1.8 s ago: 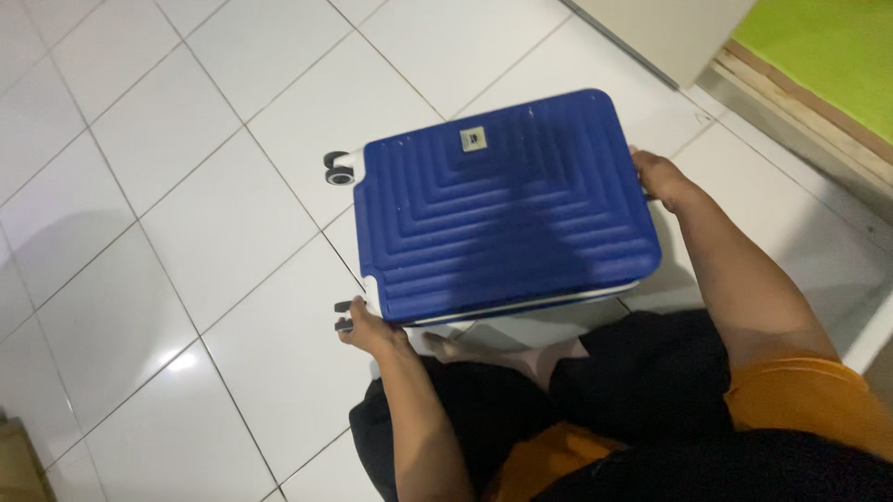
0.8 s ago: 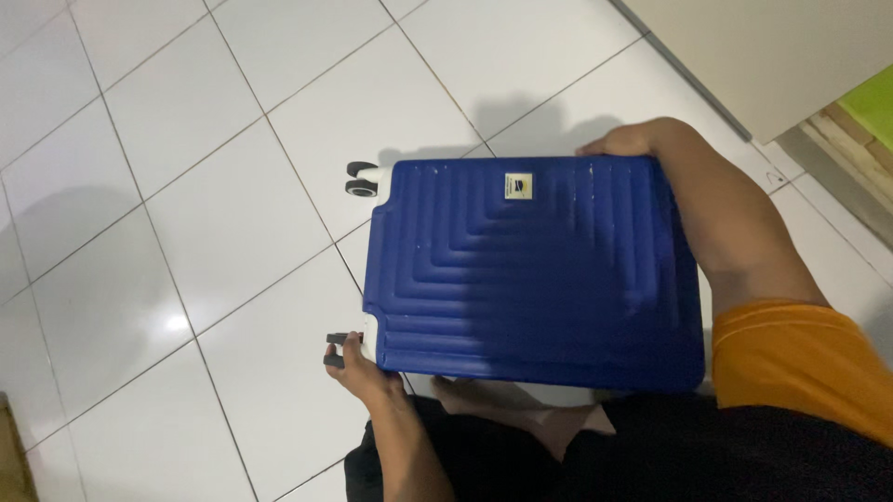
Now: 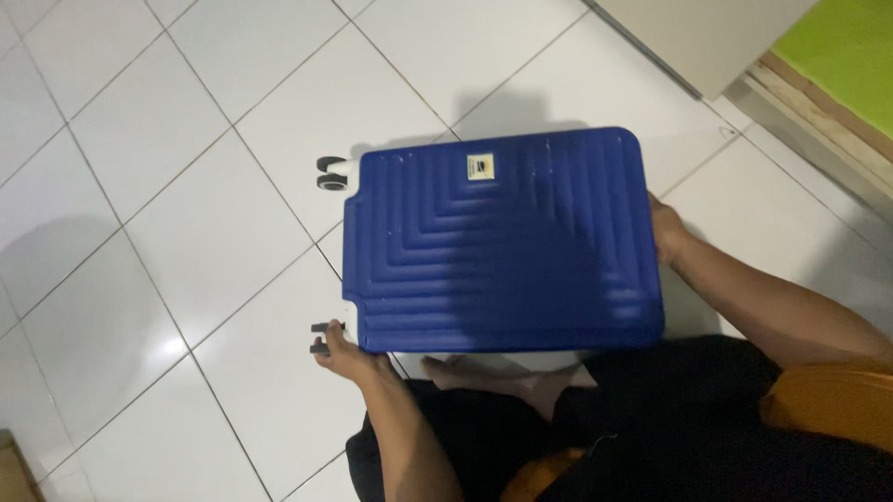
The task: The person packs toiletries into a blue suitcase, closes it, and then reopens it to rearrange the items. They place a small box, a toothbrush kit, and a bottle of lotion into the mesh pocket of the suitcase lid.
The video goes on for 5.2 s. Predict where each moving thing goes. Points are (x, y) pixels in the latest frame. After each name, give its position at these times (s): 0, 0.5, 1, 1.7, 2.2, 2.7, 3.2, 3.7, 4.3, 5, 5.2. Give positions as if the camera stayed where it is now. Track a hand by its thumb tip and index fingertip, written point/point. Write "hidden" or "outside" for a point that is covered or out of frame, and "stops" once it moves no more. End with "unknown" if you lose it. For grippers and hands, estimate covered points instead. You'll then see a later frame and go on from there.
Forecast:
blue hard-shell suitcase: (500, 244) (505, 242) (491, 217) (509, 185) (529, 186) (525, 180) (524, 182) (515, 199) (508, 218) (470, 241) (464, 232)
left hand: (332, 323)/(319, 332) (342, 333)/(332, 345) (361, 332)/(354, 348) (403, 321)/(403, 329) (528, 349)/(490, 332) (519, 369)/(479, 349) (525, 351)/(484, 327) (474, 376)/(452, 347) (375, 366)/(355, 337) (457, 302)/(400, 310) (432, 287)/(378, 278)
right hand: (634, 202)/(620, 191) (652, 288)/(638, 272) (682, 202)/(653, 207) (603, 216)/(627, 199) (545, 308)/(547, 298) (481, 316)/(461, 315) (505, 343)/(501, 345) (569, 223)/(577, 201) (604, 172)/(632, 127) (567, 185)/(586, 146) (578, 203)/(601, 178)

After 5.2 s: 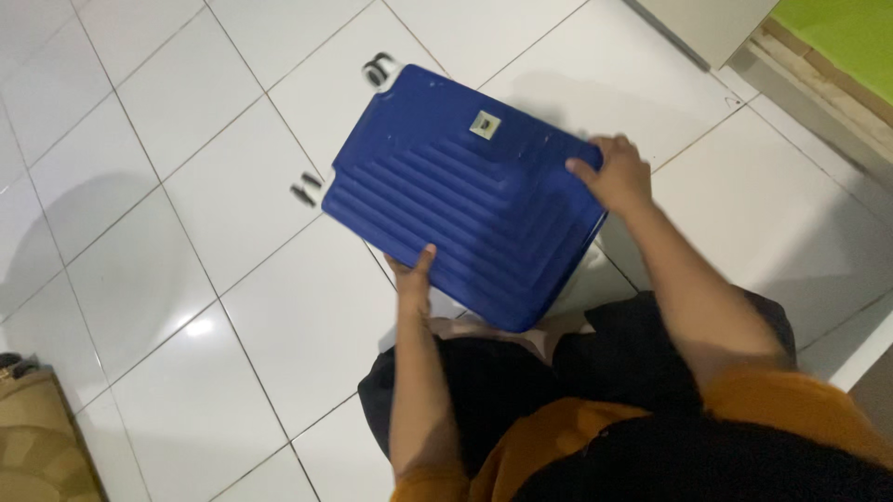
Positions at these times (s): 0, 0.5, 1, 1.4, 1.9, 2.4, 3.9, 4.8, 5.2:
blue hard-shell suitcase: (463, 195) (428, 197) (433, 189) (433, 199) (446, 207) (443, 210) (440, 209) (411, 208) (406, 213)
left hand: (434, 245)/(387, 240) (437, 211)/(404, 187) (478, 299)/(458, 242) (444, 323)/(441, 271) (437, 312)/(400, 259) (446, 306)/(397, 261) (449, 306)/(399, 269) (386, 304)/(343, 273) (452, 291)/(399, 276)
right hand: (568, 166)/(592, 144) (498, 318)/(500, 288) (566, 122)/(554, 90) (554, 127)/(542, 124) (589, 229)/(583, 210) (547, 296)/(549, 292) (590, 238)/(593, 231) (546, 286)/(545, 278) (485, 351)/(484, 331)

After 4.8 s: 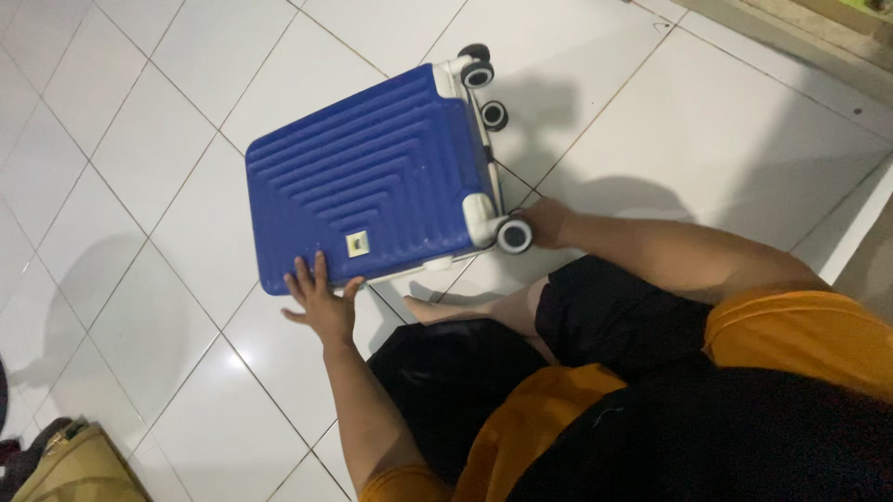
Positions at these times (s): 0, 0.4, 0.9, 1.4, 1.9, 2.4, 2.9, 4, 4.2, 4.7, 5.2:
blue hard-shell suitcase: (374, 181) (367, 187) (371, 187) (366, 183) (379, 184) (393, 155) (402, 163) (398, 169) (394, 176) (393, 170) (412, 188)
left hand: (366, 278)/(319, 255) (418, 255)/(365, 249) (465, 258)/(402, 273) (466, 246)/(441, 259) (445, 281)/(413, 289) (372, 298)/(362, 280) (376, 297)/(338, 290) (439, 319)/(432, 310) (426, 322)/(413, 312) (351, 329)/(336, 310) (402, 323)/(380, 318)
right hand: (525, 236)/(524, 228) (472, 308)/(471, 289) (493, 221)/(494, 197) (504, 216)/(498, 215) (535, 161)/(535, 161) (537, 188)/(526, 189) (516, 263)/(503, 262) (525, 130)/(513, 132) (528, 135)/(521, 137) (523, 188)/(520, 187) (521, 260)/(528, 263)

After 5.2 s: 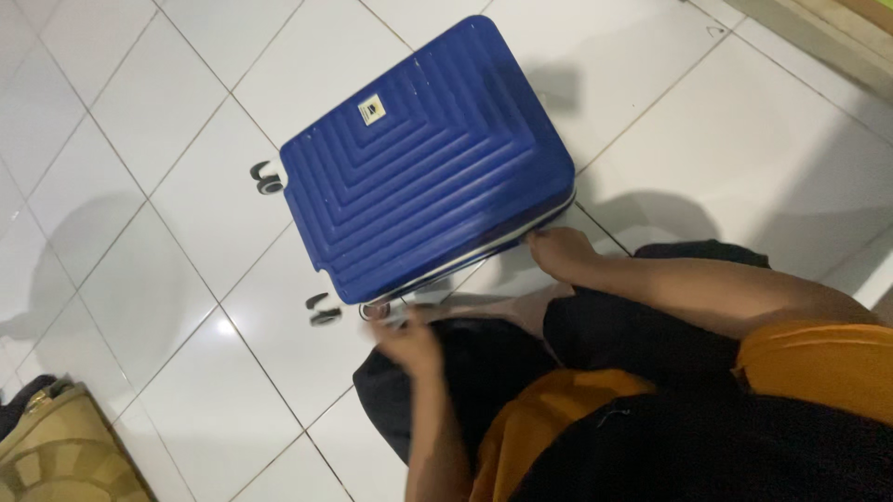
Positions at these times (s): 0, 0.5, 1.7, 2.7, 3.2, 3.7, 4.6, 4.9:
blue hard-shell suitcase: (426, 165) (430, 157) (417, 175) (393, 199) (399, 197) (376, 189) (389, 156) (426, 151)
left hand: (411, 300)/(389, 294) (423, 255)/(442, 243) (363, 275)/(390, 244) (316, 282)/(355, 265) (324, 280)/(359, 261) (298, 244)/(318, 213) (427, 292)/(395, 293) (374, 291)/(346, 287)
right hand: (534, 241)/(539, 245) (576, 204)/(575, 203) (541, 98)/(542, 103) (481, 83)/(477, 87) (494, 86)/(493, 79) (486, 164)/(491, 95) (504, 52)/(510, 0) (550, 67)/(564, 54)

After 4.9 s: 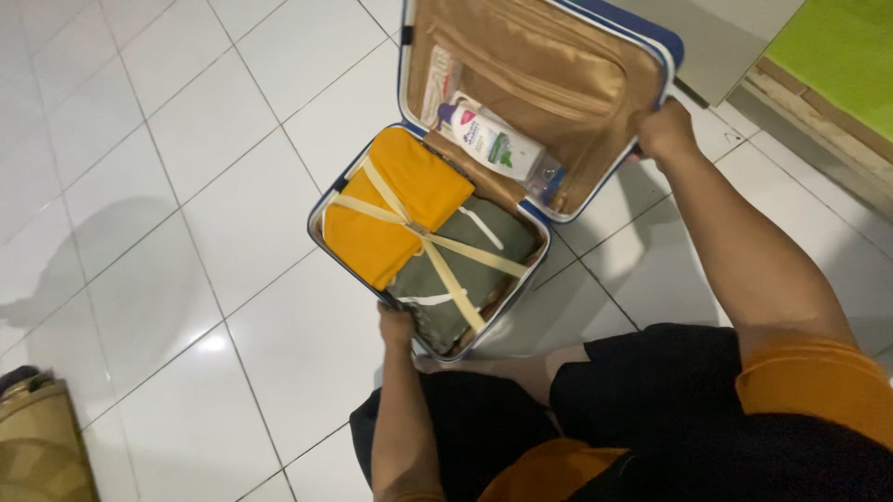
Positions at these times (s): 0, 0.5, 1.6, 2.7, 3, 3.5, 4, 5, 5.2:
blue hard-shell suitcase: (481, 181) (504, 193) (508, 203) (486, 194) stops
left hand: (404, 305)/(376, 295) (375, 307)/(361, 299) (545, 322)/(547, 294) (555, 323)/(555, 300) (552, 319)/(552, 297) (412, 260)/(394, 244) (421, 261)/(396, 241) (427, 267)/(408, 248) (488, 278)/(482, 256)
right hand: (632, 117)/(644, 109) (678, 218)/(665, 223) (655, 265)/(678, 271) (611, 305)/(617, 294) (607, 303)/(625, 293) (458, 238)/(456, 236) (398, 225)/(399, 229) (450, 199)/(445, 200) (523, 153)/(524, 152)

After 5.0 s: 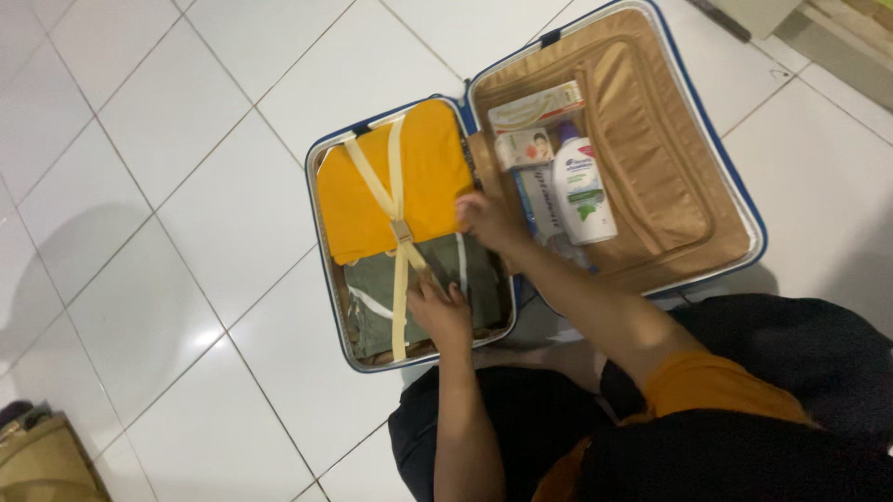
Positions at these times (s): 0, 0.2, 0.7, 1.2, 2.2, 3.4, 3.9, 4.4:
white shampoo bottle with blue pump: (583, 188) (583, 188) (583, 188) (583, 188) (583, 188) (620, 161) (675, 148) (594, 249)
left hand: (454, 287)/(430, 269) (526, 292)/(516, 268) (571, 327)/(560, 298) (569, 323)/(559, 294) (579, 317)/(568, 288) (590, 315)/(580, 284) (604, 296)/(589, 272) (610, 318)/(572, 268)
right hand: (464, 202)/(456, 202) (541, 141)/(540, 139) (558, 83)/(551, 76) (570, 67)/(568, 69) (648, 241)/(637, 238) (601, 171)/(610, 165) (651, 175)/(675, 134) (618, 215)/(593, 207)

